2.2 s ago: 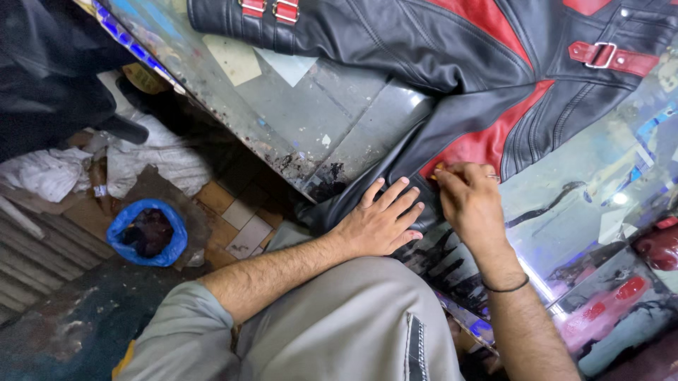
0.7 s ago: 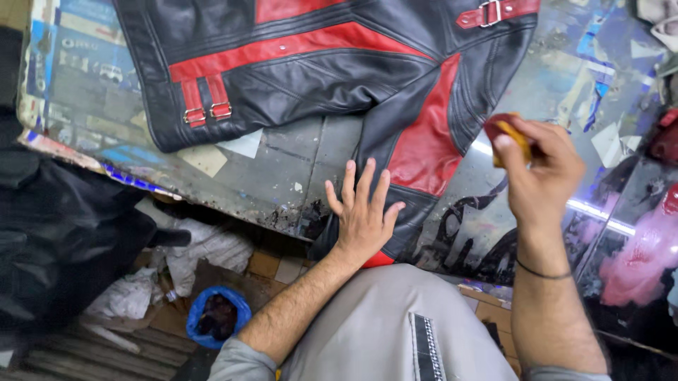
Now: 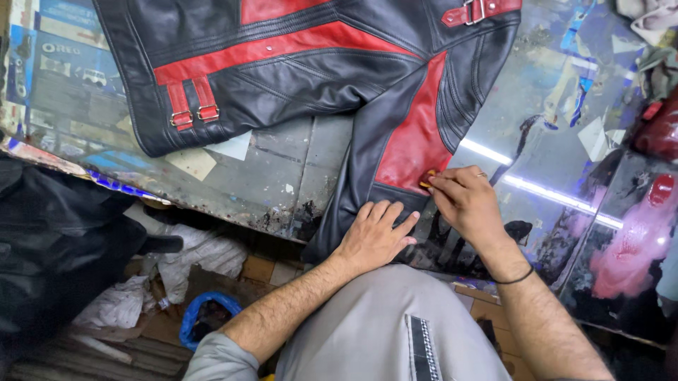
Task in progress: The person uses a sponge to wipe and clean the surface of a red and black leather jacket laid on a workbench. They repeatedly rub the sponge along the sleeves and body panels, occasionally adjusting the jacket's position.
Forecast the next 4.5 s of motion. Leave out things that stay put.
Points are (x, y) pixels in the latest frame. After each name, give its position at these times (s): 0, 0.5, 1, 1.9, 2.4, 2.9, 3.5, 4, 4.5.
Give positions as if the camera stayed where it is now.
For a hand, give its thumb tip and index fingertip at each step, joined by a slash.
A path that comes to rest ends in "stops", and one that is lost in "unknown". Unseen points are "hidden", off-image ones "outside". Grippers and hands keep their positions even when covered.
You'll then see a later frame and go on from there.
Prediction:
red-stained yellow sponge: (430, 180) (433, 162) (442, 177) (438, 172) (423, 163) (462, 173) (576, 265) (509, 227) (520, 100)
red and black leather jacket: (323, 58) (323, 58) (323, 58) (323, 58) (323, 58) (323, 58) (323, 58) (404, 43) (373, 29)
left hand: (413, 244)/(417, 214) (412, 245)/(417, 217) (412, 245)/(416, 217) (413, 245)/(418, 217) (405, 234)/(410, 210) (404, 234)/(413, 214) (402, 229)/(412, 216) (457, 120)/(459, 105) (442, 91)/(434, 77)
right hand: (438, 187)/(436, 176) (438, 174)/(434, 163) (450, 188)/(446, 175) (443, 181)/(439, 170) (429, 172)/(427, 159) (459, 183)/(463, 174) (569, 271)/(581, 273) (514, 233)/(524, 218) (539, 101)/(535, 84)

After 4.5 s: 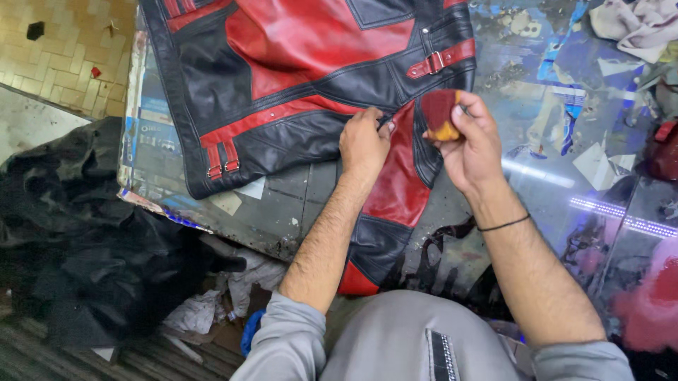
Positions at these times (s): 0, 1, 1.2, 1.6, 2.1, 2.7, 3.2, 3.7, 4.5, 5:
red-stained yellow sponge: (441, 114) (431, 104) (428, 99) (402, 102) (399, 93) (394, 100) (397, 110) (424, 123) (496, 199) (499, 206)
red and black leather jacket: (318, 93) (305, 75) (304, 74) (307, 72) (308, 72) (308, 69) (306, 70) (306, 68) (312, 64) (315, 65)
left hand: (389, 126)/(379, 116) (372, 109)/(370, 106) (372, 109)/(364, 92) (374, 105)/(358, 86) (374, 104)/(358, 84) (373, 103)/(355, 84) (372, 106)/(354, 86) (372, 102)/(352, 84) (371, 98)/(389, 80) (372, 103)/(399, 91)
right hand: (457, 111)/(451, 98) (445, 99)/(440, 89) (434, 100)/(441, 83) (400, 108)/(409, 102) (397, 99)/(401, 97) (391, 106)/(396, 102) (395, 114)/(401, 113) (421, 130)/(430, 125) (496, 203)/(509, 198) (498, 208)/(511, 205)

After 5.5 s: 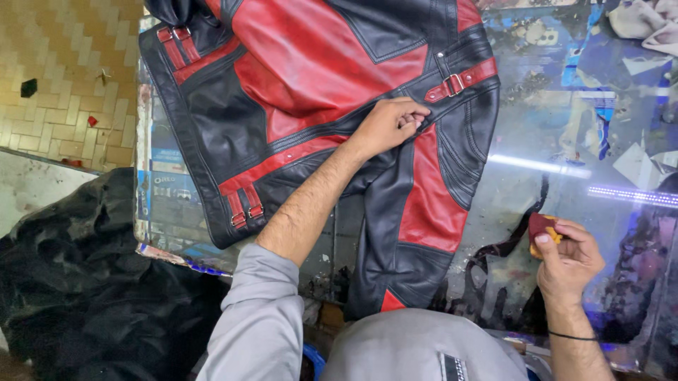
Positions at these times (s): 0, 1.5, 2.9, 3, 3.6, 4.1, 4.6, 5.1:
red-stained yellow sponge: (543, 233) (544, 240) (562, 233) (557, 233) (550, 244) (558, 230) (555, 220) (546, 215)
red and black leather jacket: (331, 111) (330, 121) (317, 114) (314, 117) (304, 136) (327, 109) (322, 84) (320, 75)
left hand: (415, 123)/(427, 110) (423, 116)/(428, 108) (426, 138)/(435, 108) (423, 134)/(430, 109) (418, 126)/(427, 106) (467, 90)/(513, 71) (480, 14)/(488, 5) outside
right hand: (543, 236)/(557, 230) (543, 242)/(558, 237) (556, 237)/(569, 227) (553, 239)/(566, 229) (552, 246)/(560, 232) (561, 233)/(571, 218) (555, 223)/(567, 209) (548, 217)/(557, 204)

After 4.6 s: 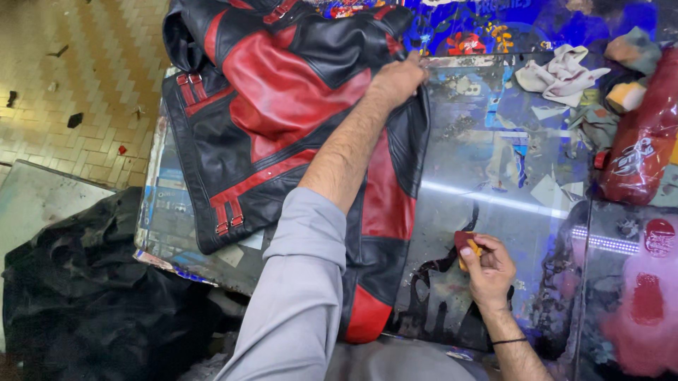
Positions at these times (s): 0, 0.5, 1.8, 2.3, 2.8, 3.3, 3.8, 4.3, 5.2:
red-stained yellow sponge: (466, 248) (459, 243) (454, 233) (442, 241) (439, 251) (461, 303) (654, 336) hidden hidden
red and black leather jacket: (297, 122) (291, 110) (284, 130) stops
crumpled white rag: (559, 76) (559, 76) (559, 76) (559, 76) (559, 76) (559, 76) (559, 76) (559, 76) (513, 65)
left hand: (414, 87)/(421, 83) (408, 60)/(427, 30) unknown
right hand: (466, 250)/(475, 240) (461, 245)/(468, 235) (457, 231)/(468, 224) (442, 238)/(452, 228) (445, 252)/(454, 241) (462, 310)/(475, 295) (646, 332)/outside (532, 127)/(539, 102) (516, 76)/(518, 72)

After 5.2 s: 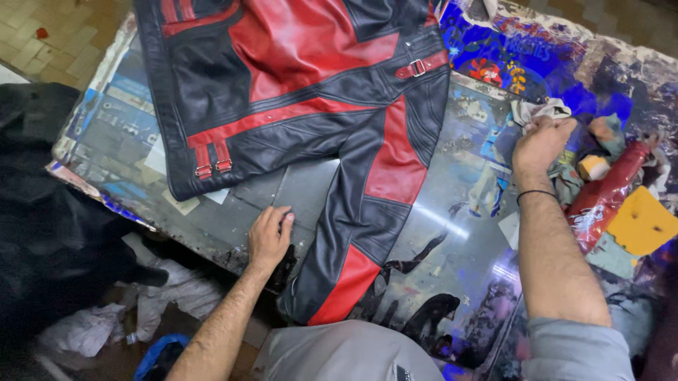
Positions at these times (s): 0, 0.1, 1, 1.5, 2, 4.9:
red and black leather jacket: (307, 85) (307, 85) (307, 85) (271, 88) (256, 113) (204, 79)
crumpled white rag: (540, 114) (541, 113) (461, 130) stops
left hand: (290, 215)/(288, 209) (291, 216)/(288, 209) (208, 167)/(197, 157) (146, 112)/(103, 77) (122, 85)/(124, 81) outside
right hand: (538, 125)/(541, 122) (532, 129)/(540, 117) (363, 301)/(400, 290) (339, 289)/(376, 297) (344, 277)/(374, 286) (412, 267)/(432, 270)

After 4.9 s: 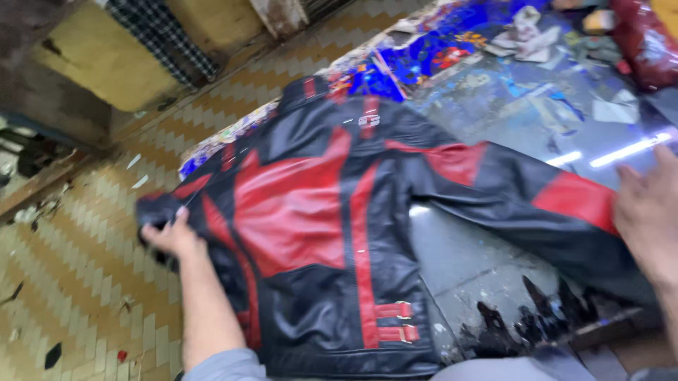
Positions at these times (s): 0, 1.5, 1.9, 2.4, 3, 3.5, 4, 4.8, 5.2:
red and black leather jacket: (318, 217) (414, 194) stops
crumpled white rag: (523, 39) (547, 18) (559, 23) (562, 21) (562, 12) (550, 22) (549, 25) (554, 32) (551, 34)
left hand: (184, 208)/(145, 213) (562, 226)/(552, 214) (557, 214)/(545, 206) (546, 211)/(534, 202) (539, 203)/(526, 195) (534, 204)/(522, 197) stops
right hand: (616, 160)/(638, 143) (553, 28)/(549, 15) (553, 37)/(563, 33) (558, 31)/(551, 29) (570, 27)/(562, 21) (549, 39)/(564, 28) (553, 42)/(558, 21) (570, 25)/(579, 20) (559, 41)/(561, 35)

